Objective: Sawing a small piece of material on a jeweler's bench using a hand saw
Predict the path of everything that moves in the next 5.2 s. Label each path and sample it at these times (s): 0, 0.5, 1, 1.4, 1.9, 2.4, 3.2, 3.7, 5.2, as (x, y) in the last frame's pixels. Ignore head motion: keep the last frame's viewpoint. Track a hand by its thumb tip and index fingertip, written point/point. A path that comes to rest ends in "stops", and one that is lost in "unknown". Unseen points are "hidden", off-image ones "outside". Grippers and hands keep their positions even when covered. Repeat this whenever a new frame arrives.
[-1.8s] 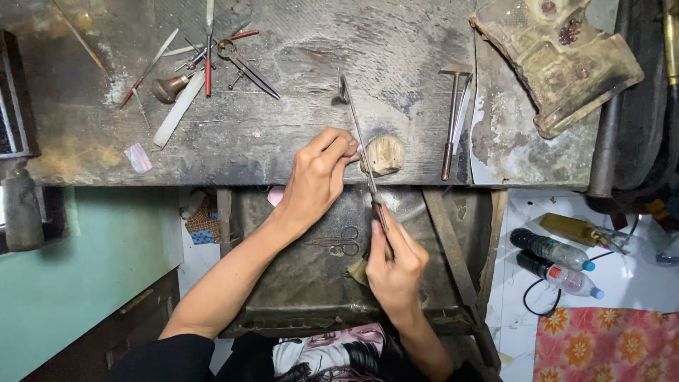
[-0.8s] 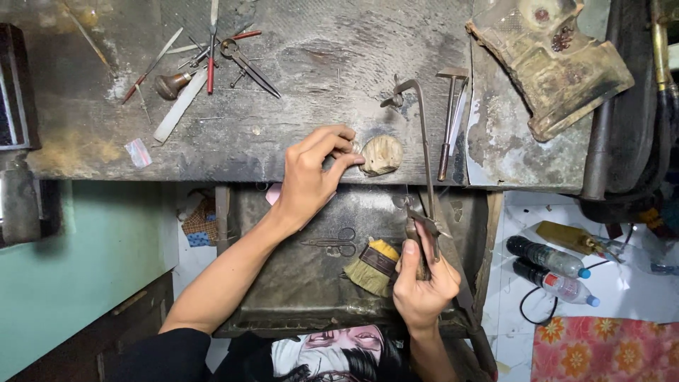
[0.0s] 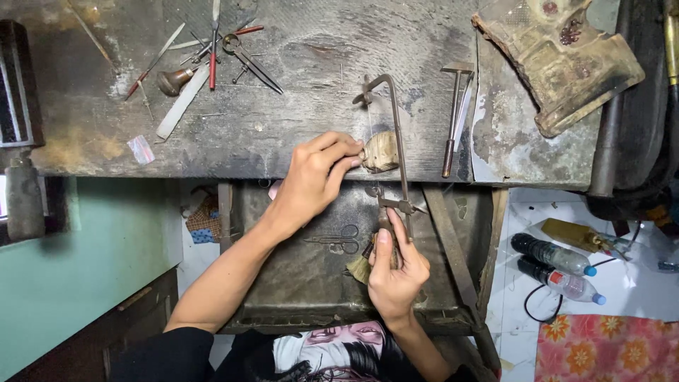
left hand: (360, 158)/(361, 152) (359, 159)/(358, 159) (359, 160)/(361, 160) (358, 156)/(359, 159) (360, 157)/(357, 161) (350, 156)/(354, 161) (346, 157)/(351, 164) stops
right hand: (384, 233)/(391, 212) (375, 230)/(382, 207) (378, 229)/(380, 208) (377, 225)/(379, 204) (380, 223)/(380, 200) (375, 229)/(382, 202) (372, 238)/(381, 212) (372, 232)/(381, 206) (373, 239)/(384, 215)

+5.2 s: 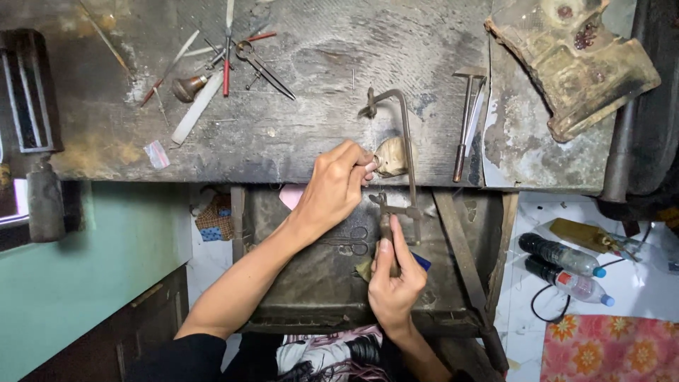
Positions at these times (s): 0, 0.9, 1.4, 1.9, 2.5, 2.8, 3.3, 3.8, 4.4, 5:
jeweler's hand saw: (412, 183) (520, 178) (540, 189) (526, 192) (484, 213) (464, 206) (383, 214) (418, 211) (456, 202) (438, 196)
small silver ring: (376, 161) (371, 158) (365, 161) (345, 162) (344, 162) (344, 162) (344, 162) (344, 162) (371, 160) (375, 157)
white wax stick: (197, 108) (197, 108) (197, 108) (197, 108) (197, 108) (193, 105) (342, 218) (252, 134) (231, 106) (231, 106)
left hand: (364, 162)/(363, 173) (376, 167)/(377, 153) (363, 170)/(369, 155) (344, 176)/(351, 163) (281, 186)/(283, 172) (183, 129)/(168, 117) (324, 240)/(329, 234) (255, 162)/(245, 147) (360, 157)/(377, 157) (379, 162)/(377, 154)
right hand: (385, 243)/(397, 220) (449, 248)/(470, 226) (465, 258)/(488, 234) (456, 265)/(483, 238) (415, 283)/(441, 250) (404, 281)/(434, 245) (378, 281)/(388, 255) (394, 280)/(412, 254) (415, 272)/(441, 243) (398, 266)/(423, 231)

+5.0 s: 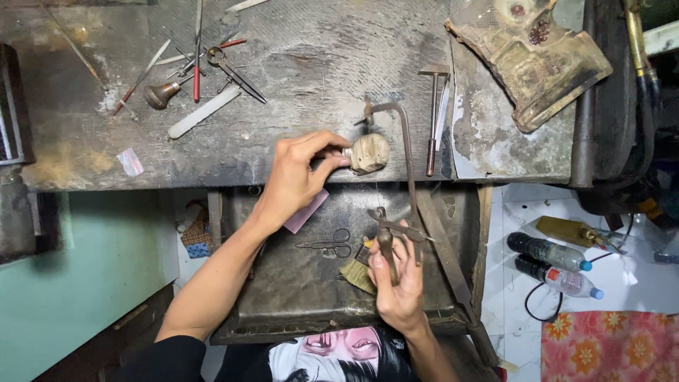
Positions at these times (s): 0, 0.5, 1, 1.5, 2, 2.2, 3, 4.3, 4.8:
jeweler's hand saw: (412, 189) (382, 174) (379, 170) (384, 179) (385, 195) (386, 172) (390, 197) (383, 181) (435, 178)
right hand: (377, 260)/(400, 223) (359, 233)/(365, 214) (355, 226)/(359, 209) (355, 240)/(363, 219) (356, 252)/(364, 228) (359, 240)/(365, 218) (363, 257)/(370, 231) (357, 248)/(363, 225) (389, 244)/(401, 225)

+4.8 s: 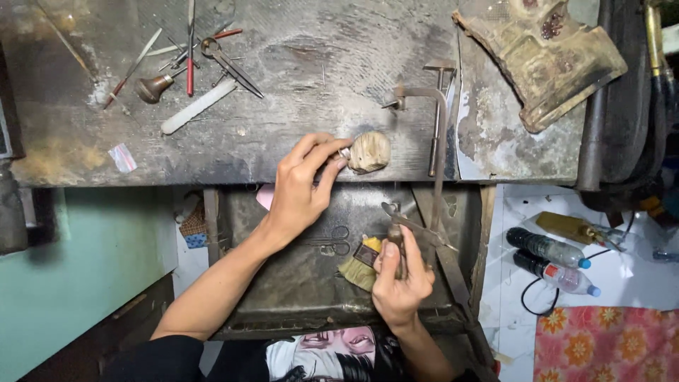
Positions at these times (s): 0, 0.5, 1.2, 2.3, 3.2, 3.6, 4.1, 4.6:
jeweler's hand saw: (438, 183) (420, 181) (387, 170) (393, 195) (387, 183) (422, 191) (425, 180) (428, 179)
left hand: (342, 159)/(348, 141) (354, 159)/(344, 147) (347, 162)/(345, 167) (344, 164)/(347, 161) stops
right hand: (388, 249)/(401, 230) (384, 248)/(395, 227) (364, 234)/(370, 208) (370, 255)/(376, 229) (368, 245)/(374, 219) (386, 260)/(397, 235) (394, 251)/(404, 228) (394, 251)/(403, 227)

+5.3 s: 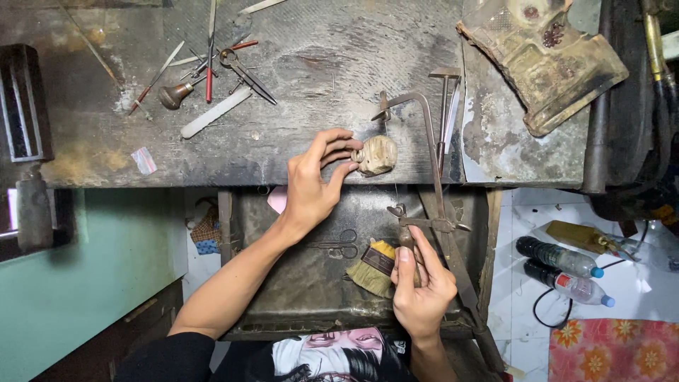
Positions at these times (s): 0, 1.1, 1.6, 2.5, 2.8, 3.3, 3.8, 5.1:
jeweler's hand saw: (436, 180) (428, 180) (436, 177) (428, 182) (364, 196) (360, 199) (422, 187) (368, 174)
small silver ring: (355, 155) (356, 159) (335, 155) (330, 155) (330, 155) (330, 155) hidden (352, 148)
white wax stick: (216, 111) (216, 111) (216, 111) (216, 109) (328, 219) (310, 200) (210, 122) (210, 122)
left hand: (354, 161)/(350, 136) (352, 164)/(345, 134) (332, 163)/(330, 120) (217, 129)/(213, 121) (318, 226)/(327, 226) (305, 205)/(312, 215) (334, 168)/(343, 147) (349, 151)/(346, 152)
right hand: (403, 251)/(412, 228) (400, 252)/(407, 230) (405, 251)/(414, 228) (397, 263)/(406, 238) (369, 268)/(374, 249) (364, 273)/(369, 253) (397, 262)/(405, 242) (371, 229)/(374, 216)

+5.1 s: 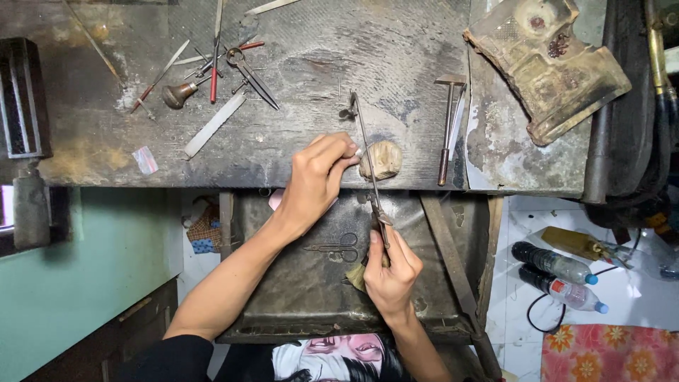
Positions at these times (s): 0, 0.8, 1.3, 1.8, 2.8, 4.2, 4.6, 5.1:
jeweler's hand saw: (372, 178) (372, 177) (369, 174) (372, 187) (370, 185) (368, 172) (364, 154) (371, 187)
right hand: (375, 234)/(377, 221) (374, 231)/(375, 223) (370, 228)/(375, 215) (372, 241)/(377, 221) (375, 237)/(375, 218) (374, 230)/(378, 207) (371, 213)/(371, 191) (378, 237)/(377, 213)

